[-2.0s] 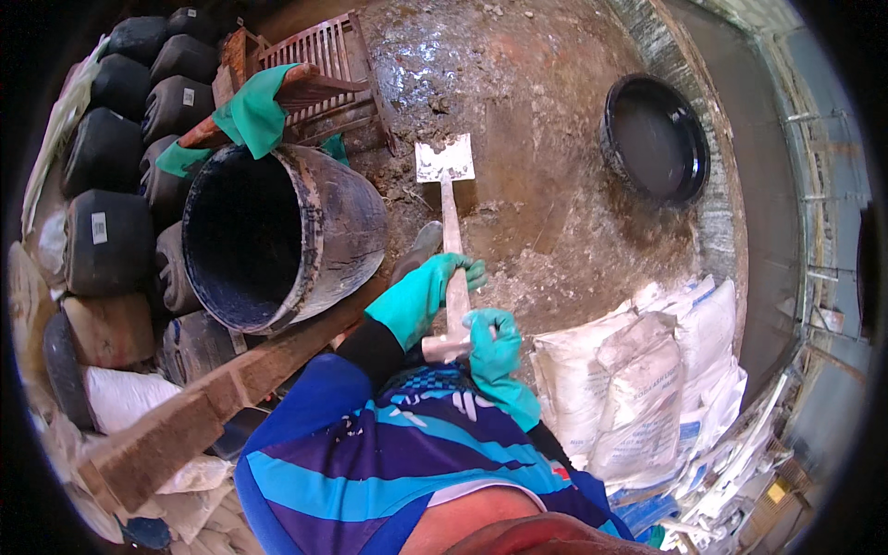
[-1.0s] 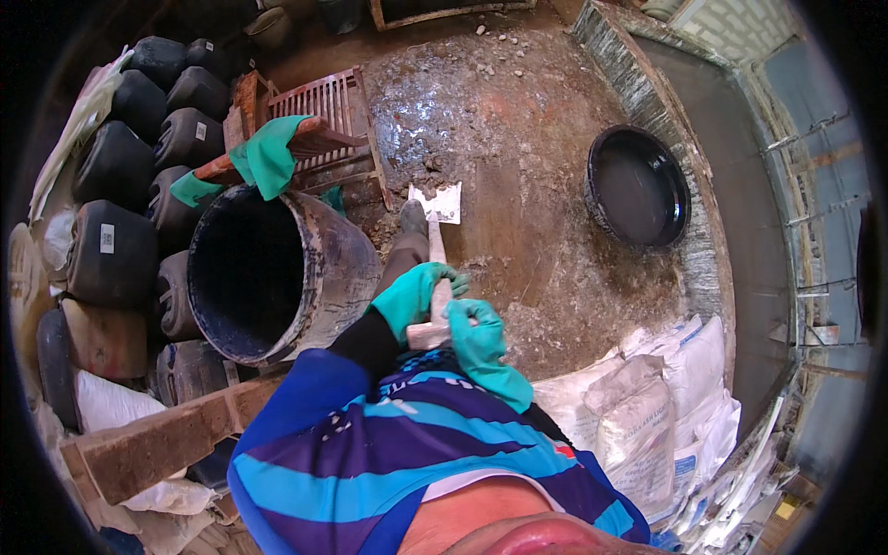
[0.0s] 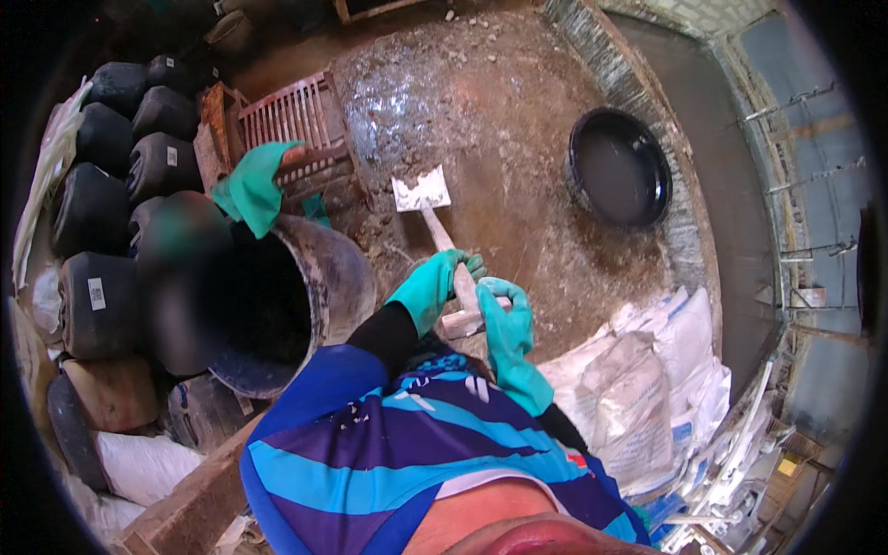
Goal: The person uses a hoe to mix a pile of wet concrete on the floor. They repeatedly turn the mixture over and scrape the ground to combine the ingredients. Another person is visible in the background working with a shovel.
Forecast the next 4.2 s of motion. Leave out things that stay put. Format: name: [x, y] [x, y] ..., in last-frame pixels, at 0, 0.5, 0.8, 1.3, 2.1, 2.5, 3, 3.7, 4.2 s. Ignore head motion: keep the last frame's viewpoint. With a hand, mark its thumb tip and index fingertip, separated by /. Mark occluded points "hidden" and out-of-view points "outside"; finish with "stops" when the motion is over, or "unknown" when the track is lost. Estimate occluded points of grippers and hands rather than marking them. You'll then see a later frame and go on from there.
shovel with white blade and wooden T-handle: [443, 241] [459, 252] [468, 230] [463, 217] [455, 145] [442, 166] [456, 164] [551, 195] [544, 251]
left hand: [466, 255]/[473, 255] [480, 264]/[482, 264] [481, 245]/[485, 244] [476, 229]/[480, 228] [473, 160]/[475, 161] [466, 195]/[465, 198] [476, 183]/[479, 184] [612, 245]/[611, 246] [652, 301]/[652, 308]
right hand: [484, 290]/[490, 290] [497, 306]/[503, 303] [501, 287]/[506, 285] [495, 265]/[501, 261] [500, 172]/[502, 171] [494, 233]/[491, 238] [534, 253]/[532, 258] [668, 346]/[663, 341] [729, 373]/[726, 363]

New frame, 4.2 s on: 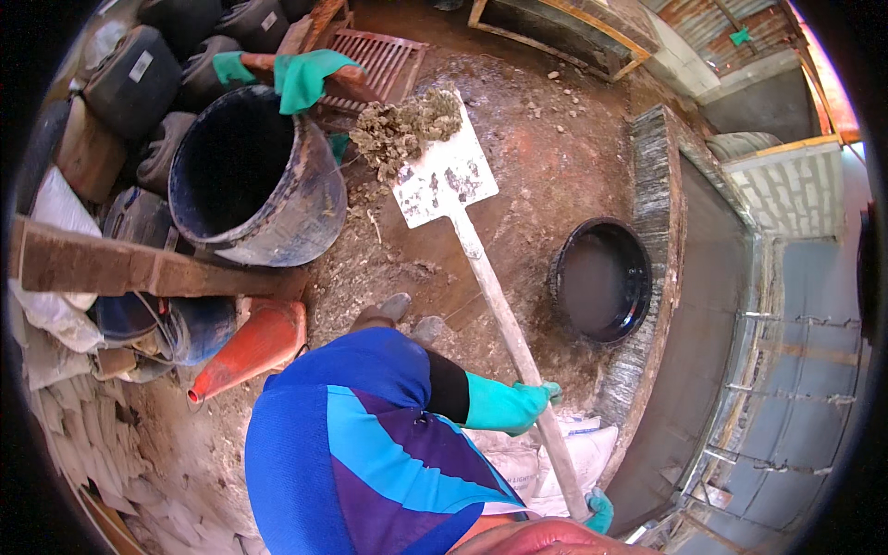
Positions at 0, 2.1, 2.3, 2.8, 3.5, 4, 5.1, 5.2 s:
shovel with white blade and wooden T-handle: [491, 289] [586, 283] [551, 243] [539, 158] [546, 134] [591, 132] [505, 241] [467, 302]
slatted wooden folding chair: [358, 78] [358, 78] [358, 78] [359, 75] [374, 45] [393, 43] [371, 65] [371, 65]
left hand: [557, 389]/[554, 397] [555, 238]/[557, 249] [428, 157]/[420, 138] [332, 71]/[341, 47] [414, 18]/[407, 22] [418, 30]/[424, 11] [495, 246]/[506, 284] [501, 258]/[509, 290]
right hand: [595, 504]/[597, 495] [683, 435]/[692, 433] [622, 283]/[623, 285] [635, 154]/[637, 154] [636, 118]/[639, 118] [654, 142]/[652, 126] [545, 213]/[552, 216] [520, 242]/[529, 243]

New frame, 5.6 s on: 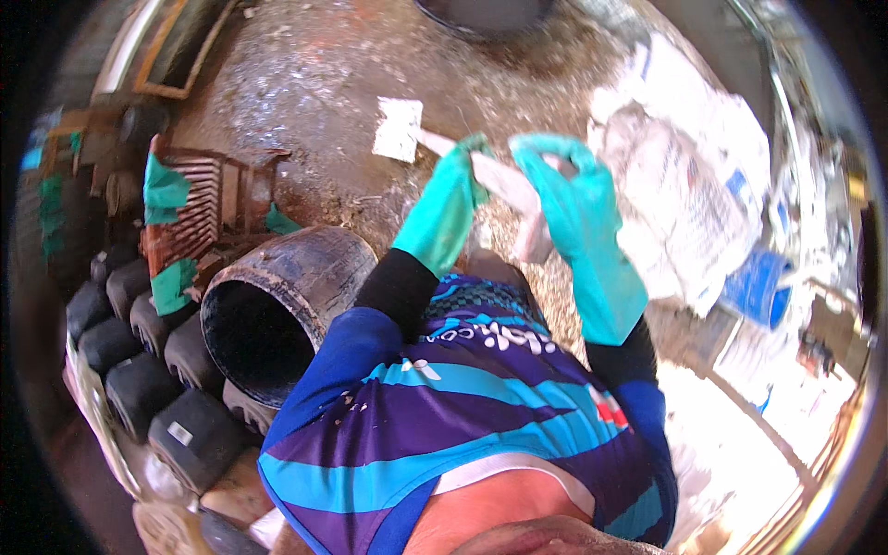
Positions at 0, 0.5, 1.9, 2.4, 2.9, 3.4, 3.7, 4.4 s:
shovel with white blade and wooden T-handle: [465, 161] [417, 189] [383, 149] [370, 127] [349, 118] [338, 111] [330, 85] [334, 69]
left hand: [474, 140]/[479, 145] [447, 185]/[454, 184] [416, 153]/[422, 154] [405, 130]/[408, 129] [384, 123]/[387, 123] [363, 115]/[369, 114] [373, 84]/[377, 83] [372, 72]/[373, 71]
right hand: [526, 156]/[526, 148] [481, 199]/[485, 201] [438, 170]/[441, 180] [421, 139]/[426, 149] [395, 143]/[399, 149] [380, 127]/[386, 132] [393, 80]/[397, 82] [371, 59]/[376, 58]

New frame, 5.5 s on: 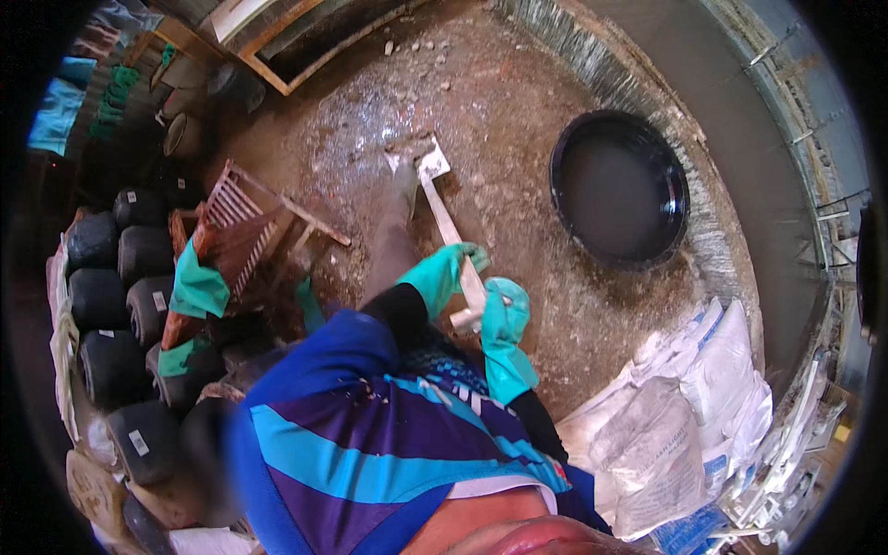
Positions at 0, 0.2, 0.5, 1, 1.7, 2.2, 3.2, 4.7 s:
shovel with white blade and wooden T-handle: [448, 230] [459, 219] [458, 220] [483, 204] [492, 259] [352, 363] [490, 477] [524, 323]
left hand: [475, 240]/[480, 243] [493, 255]/[496, 258] [478, 231]/[480, 236] [519, 221]/[516, 222] [615, 256]/[610, 260] [446, 340]/[427, 330] [612, 487]/[590, 499] [574, 325]/[580, 326]
right hand: [488, 280]/[493, 273] [528, 293]/[530, 298] [534, 328]/[530, 337] [606, 311]/[609, 310] [736, 257]/[728, 258] [723, 265]/[707, 240] unknown

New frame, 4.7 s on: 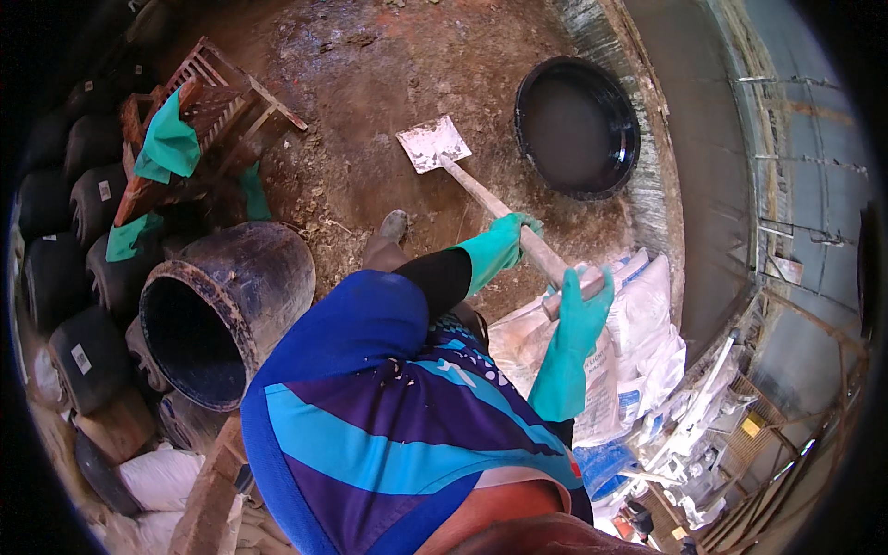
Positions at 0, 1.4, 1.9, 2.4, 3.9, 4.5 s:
shovel with white blade and wooden T-handle: [488, 203] [458, 271] [454, 262] [462, 273] [399, 151] [378, 116]
left hand: [526, 218]/[531, 220] [481, 271]/[485, 267] [470, 267]/[474, 266] [476, 274]/[479, 273] [421, 177]/[422, 178] [399, 123]/[405, 123]
right hand: [570, 275]/[610, 266] [524, 332]/[527, 329] [507, 334]/[512, 332] [520, 339]/[524, 337] [453, 226]/[450, 224] [433, 147]/[428, 146]

